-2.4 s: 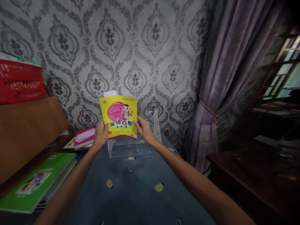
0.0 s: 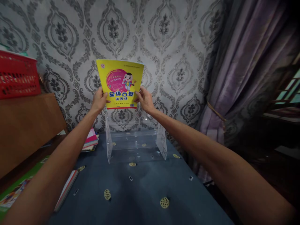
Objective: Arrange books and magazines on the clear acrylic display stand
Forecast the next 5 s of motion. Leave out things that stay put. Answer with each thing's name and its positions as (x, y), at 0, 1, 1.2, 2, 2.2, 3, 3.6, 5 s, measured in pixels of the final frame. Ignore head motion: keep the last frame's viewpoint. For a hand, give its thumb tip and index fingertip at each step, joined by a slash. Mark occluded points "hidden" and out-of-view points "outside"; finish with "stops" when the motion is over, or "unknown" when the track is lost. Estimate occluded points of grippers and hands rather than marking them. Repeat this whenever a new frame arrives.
yellow cartoon workbook: (121, 86) (120, 104) stops
left hand: (108, 94)/(108, 89) (110, 109)/(110, 107) (111, 111)/(111, 108) (111, 109)/(111, 108) (111, 110)/(111, 109) (112, 110)/(113, 109) (113, 111)/(114, 110) (110, 107)/(111, 111)
right hand: (134, 91)/(133, 91) (132, 107)/(130, 107) (132, 111)/(129, 108) (129, 111)/(128, 108) (129, 111)/(128, 110) (131, 112)/(128, 110) (131, 111)/(129, 110) (129, 108)/(128, 108)

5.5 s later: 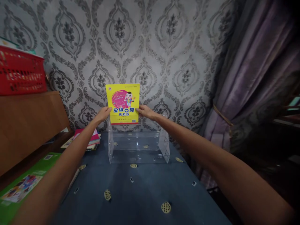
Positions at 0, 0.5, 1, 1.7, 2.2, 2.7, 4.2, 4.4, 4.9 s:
left hand: (113, 108)/(113, 112) (112, 108)/(111, 112) (112, 108)/(111, 112) (110, 107)/(109, 112) (110, 107)/(109, 112) (110, 108)/(110, 111) (112, 111)/(109, 111) (104, 117)/(102, 116) (74, 181)/(78, 171)

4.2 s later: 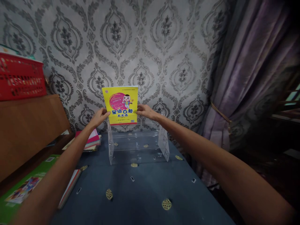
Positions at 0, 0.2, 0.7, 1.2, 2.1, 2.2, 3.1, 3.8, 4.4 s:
green Journey to the West book: (25, 187) (25, 187) (25, 187) (28, 187) (46, 202) (54, 205) outside outside outside
left hand: (111, 112)/(108, 112) (103, 118)/(101, 118) (76, 181)/(79, 172) (39, 201)/(32, 191) (69, 207)/(68, 207) (80, 207)/(79, 208) (136, 202)/(138, 185) (109, 195)/(108, 193) (108, 193)/(106, 196)
right hand: (134, 113)/(132, 108) (141, 112)/(139, 105) (134, 181)/(131, 181) (132, 189)/(130, 189) (133, 190)/(130, 191) (133, 190)/(130, 191) (140, 183)/(135, 183) (123, 205)/(117, 192) (142, 193)/(138, 178)

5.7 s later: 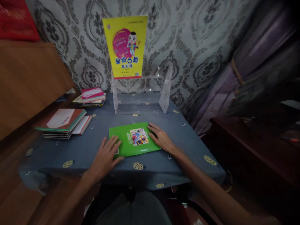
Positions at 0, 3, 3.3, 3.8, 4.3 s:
green Journey to the West book: (132, 139) (127, 133) (126, 134) (132, 134) (128, 135)
left hand: (122, 155)/(122, 142) (111, 136)/(115, 135) (113, 129)/(118, 131) (118, 124)/(121, 127) (124, 129)/(124, 122)
right hand: (149, 133)/(146, 127) (137, 122)/(135, 119) (137, 122)/(135, 120) (139, 120)/(135, 120) (139, 119)/(132, 119)

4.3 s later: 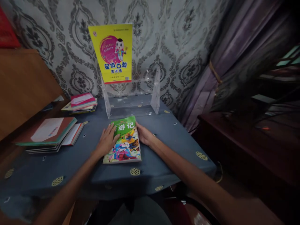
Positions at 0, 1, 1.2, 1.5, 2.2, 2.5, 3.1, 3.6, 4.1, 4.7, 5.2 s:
left hand: (118, 134)/(117, 126) (117, 138)/(114, 129) (111, 125)/(111, 126) (112, 121)/(116, 124) (111, 122)/(115, 124) (110, 121)/(116, 124) (110, 123)/(116, 125) (113, 123)/(116, 126) (113, 123)/(117, 126) (112, 123)/(116, 125) (108, 122)/(114, 123)
right hand: (132, 122)/(125, 123) (131, 127)/(129, 126) (131, 126)/(129, 125) (132, 124)/(129, 123) (135, 124)/(129, 127) (131, 118)/(130, 119) (132, 114)/(130, 116) (123, 128)/(124, 120) (128, 137)/(131, 127) (128, 157)/(130, 139) (135, 140)/(142, 128)

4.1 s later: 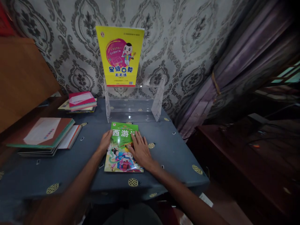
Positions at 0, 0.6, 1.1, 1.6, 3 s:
green Journey to the West book: (124, 147) (123, 146) (123, 145) (121, 145) (117, 84)
left hand: (113, 129)/(116, 131) (113, 129)/(116, 131) (109, 129)/(114, 129) (106, 127)/(114, 128) (103, 88)/(104, 70)
right hand: (127, 145)/(130, 134) (127, 166)/(129, 147) (134, 149)/(141, 136) (135, 135)/(129, 136) (136, 80)/(133, 86)

